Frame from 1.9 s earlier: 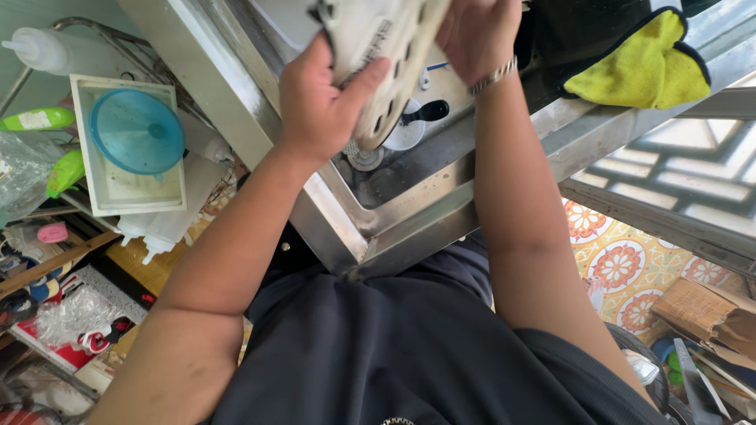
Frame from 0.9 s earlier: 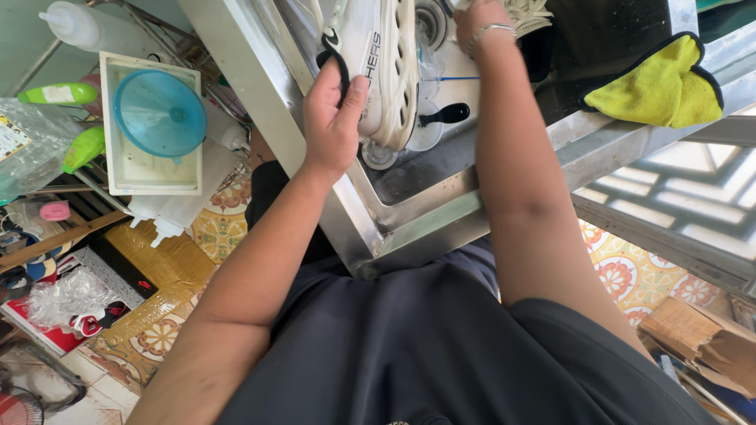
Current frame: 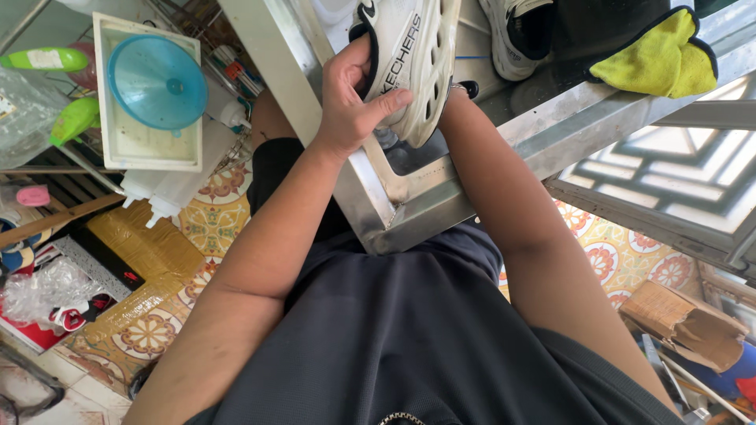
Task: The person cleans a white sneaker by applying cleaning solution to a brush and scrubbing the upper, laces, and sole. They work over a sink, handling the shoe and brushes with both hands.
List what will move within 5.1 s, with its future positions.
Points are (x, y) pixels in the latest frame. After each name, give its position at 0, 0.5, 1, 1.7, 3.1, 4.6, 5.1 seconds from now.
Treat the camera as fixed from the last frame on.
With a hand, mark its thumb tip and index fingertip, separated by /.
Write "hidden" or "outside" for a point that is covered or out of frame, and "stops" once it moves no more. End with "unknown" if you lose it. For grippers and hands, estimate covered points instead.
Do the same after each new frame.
white Skechers sneaker: (411, 50) (437, 97) (415, 155) (409, 168) (432, 163) (444, 150) (445, 157)
white scrub brush: (489, 28) (508, 60) (471, 154) (452, 166) (476, 154) (447, 202) (464, 188)
left hand: (408, 94)/(404, 42) (394, 157)/(413, 106) (398, 231)/(385, 140) (400, 234)/(398, 136) (414, 209)/(418, 155) (424, 213)/(428, 159) (425, 215)/(435, 155)
right hand: (391, 49)/(375, 44) (502, 99)/(521, 59) (467, 185)/(487, 145) (455, 182)/(468, 155) (465, 182)/(469, 152) (463, 211)/(457, 185) (458, 215)/(456, 186)

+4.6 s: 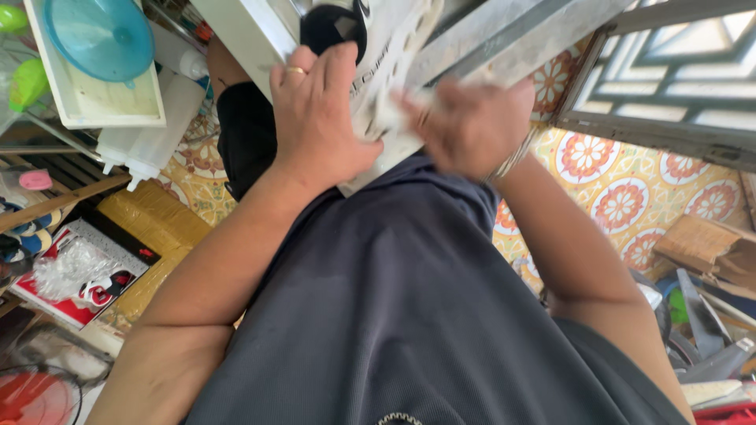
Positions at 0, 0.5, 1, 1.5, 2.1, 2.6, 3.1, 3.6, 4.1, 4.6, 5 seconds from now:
white Skechers sneaker: (378, 41) (381, 51) (383, 53) (377, 53) (387, 50) (382, 60) (390, 63) (390, 61) (389, 57) (394, 58) (401, 62)
white scrub brush: (399, 112) (413, 88) (421, 75) (423, 56) (430, 57) (439, 53) (437, 74) (441, 74) (430, 84) (419, 92) (466, 35)
left hand: (377, 129)/(356, 50) (378, 131)/(363, 44) (385, 135)/(365, 47) (384, 135)/(363, 45) (374, 141)/(368, 53) (375, 155)/(362, 62) (373, 157)/(373, 66) (371, 155)/(370, 70) (372, 153)/(370, 66) (374, 159)/(382, 73) (374, 160)/(389, 78)
right hand: (421, 122)/(405, 87) (414, 125)/(402, 87) (416, 117)/(406, 80) (418, 107)/(411, 68) (418, 96)/(419, 54) (425, 100)/(419, 61) (432, 108)/(426, 71) (437, 100)/(441, 63) (441, 105)/(440, 68) (434, 100)/(436, 60) (452, 76)/(453, 36)

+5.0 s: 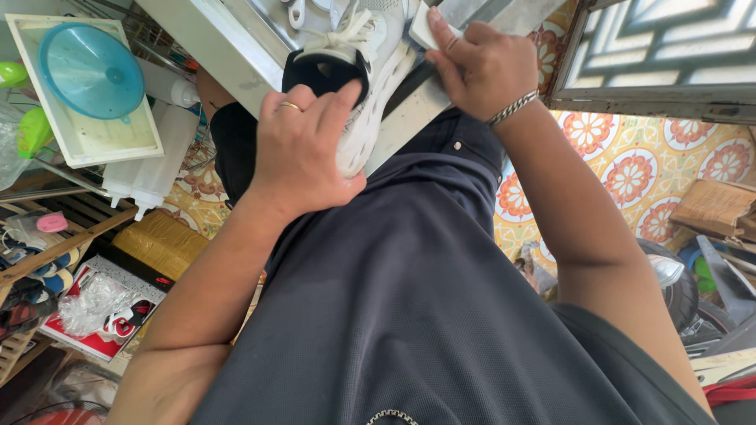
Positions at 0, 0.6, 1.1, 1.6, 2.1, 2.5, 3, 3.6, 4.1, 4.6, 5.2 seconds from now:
white Skechers sneaker: (366, 65) (361, 61) (361, 65) (360, 59) (358, 54) (365, 64) (364, 64) (259, 47) (247, 30) (281, 15) (342, 76)
white scrub brush: (430, 29) (411, 45) (426, 26) (417, 49) (391, 87) (409, 73) (421, 53) outside outside outside outside
left hand: (356, 163)/(356, 82) (353, 158)/(349, 78) (352, 156)/(343, 75) (353, 156)/(341, 72) (354, 153)/(334, 67) (361, 154)/(350, 70) (358, 156)/(351, 76) (301, 132)/(208, 48) (242, 77)/(243, 64) (309, 120)/(305, 107) (358, 140)/(358, 141)
right hand: (422, 71)/(416, 32) (414, 75)/(414, 36) (421, 64)/(420, 28) (417, 82)/(414, 42) (408, 106)/(401, 68) (416, 99)/(406, 63) (417, 92)/(415, 58) outside (371, 31)/(379, 29) outside (411, 31)/(423, 35)

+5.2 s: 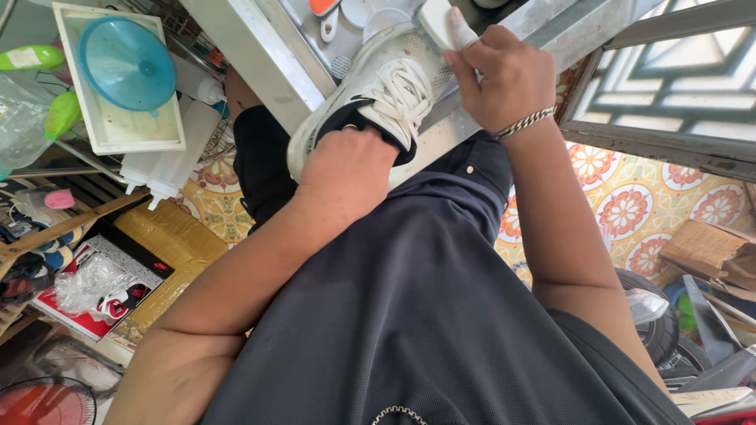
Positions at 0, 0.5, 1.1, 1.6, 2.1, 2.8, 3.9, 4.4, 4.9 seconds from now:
white Skechers sneaker: (372, 100) (388, 107) (389, 104) (338, 87) (313, 69) (331, 68) (365, 101) stops
white scrub brush: (443, 26) (434, 61) (414, 62) hidden hidden (451, 18) (443, 77) (459, 74) (456, 80)
left hand: (380, 161)/(379, 161) (396, 167)/(388, 172) (393, 166)/(388, 170) (325, 157)/(326, 125) (279, 97)/(296, 73) (372, 91)/(386, 72) (411, 151)/(419, 131) (410, 153)/(417, 134) (410, 156)/(416, 139)
right hand: (443, 68)/(453, 72) (456, 84)/(469, 84) (454, 84)/(449, 78) (444, 53)/(444, 53) (396, 54)/(398, 52) (457, 66)/(464, 36) (440, 114)/(442, 97) (452, 119)/(450, 95) (453, 123)/(449, 90)

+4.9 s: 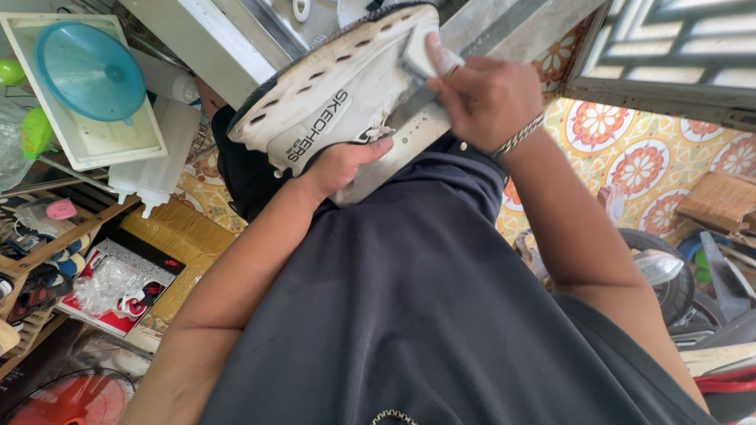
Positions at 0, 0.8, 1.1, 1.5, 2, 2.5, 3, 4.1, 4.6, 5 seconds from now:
white Skechers sneaker: (337, 90) (339, 88) (340, 86) (339, 83) (339, 83) (335, 82) (320, 70) (251, 62) (249, 71) (308, 102)
white scrub brush: (425, 54) (408, 82) (405, 85) (425, 56) (434, 32) (430, 38) (407, 59) hidden (369, 27) outside
left hand: (387, 141)/(394, 121) (389, 140)/(394, 111) (390, 137)/(394, 106) (390, 136)/(396, 114) (392, 137)/(397, 111) (386, 136)/(396, 116) (363, 125)/(376, 102) (227, 54)/(221, 33) (193, 20)/(199, 40) (342, 28)/(316, 40)
right hand: (427, 102)/(418, 66) (430, 99)/(418, 61) (430, 94)/(422, 53) (422, 100)/(412, 59) (423, 92)/(414, 59) (424, 84)/(423, 52) (423, 81)/(424, 43) (382, 16)/(381, 8) (388, 27)/(390, 24) (447, 44)/(467, 34)

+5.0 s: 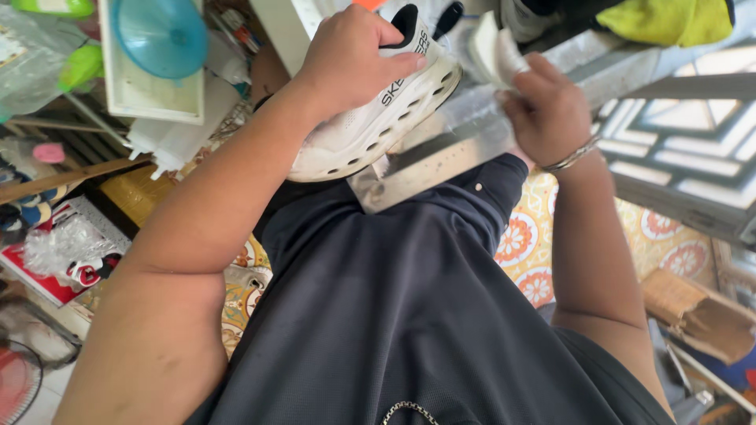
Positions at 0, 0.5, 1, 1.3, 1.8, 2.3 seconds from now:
white Skechers sneaker: (369, 112) (387, 129) (392, 129) stops
white scrub brush: (490, 53) (464, 100) (473, 104) (451, 121) (454, 131) (447, 136)
left hand: (419, 59)/(391, 63) (444, 77)/(427, 74) (446, 86)/(427, 65) (444, 78)/(427, 52) (447, 72)/(435, 45) (447, 68)/(436, 39)
right hand: (498, 96)/(515, 92) (464, 135)/(472, 133) (459, 143)/(467, 135) (459, 147)/(462, 129) (462, 156)/(465, 135) (458, 163)/(457, 129)

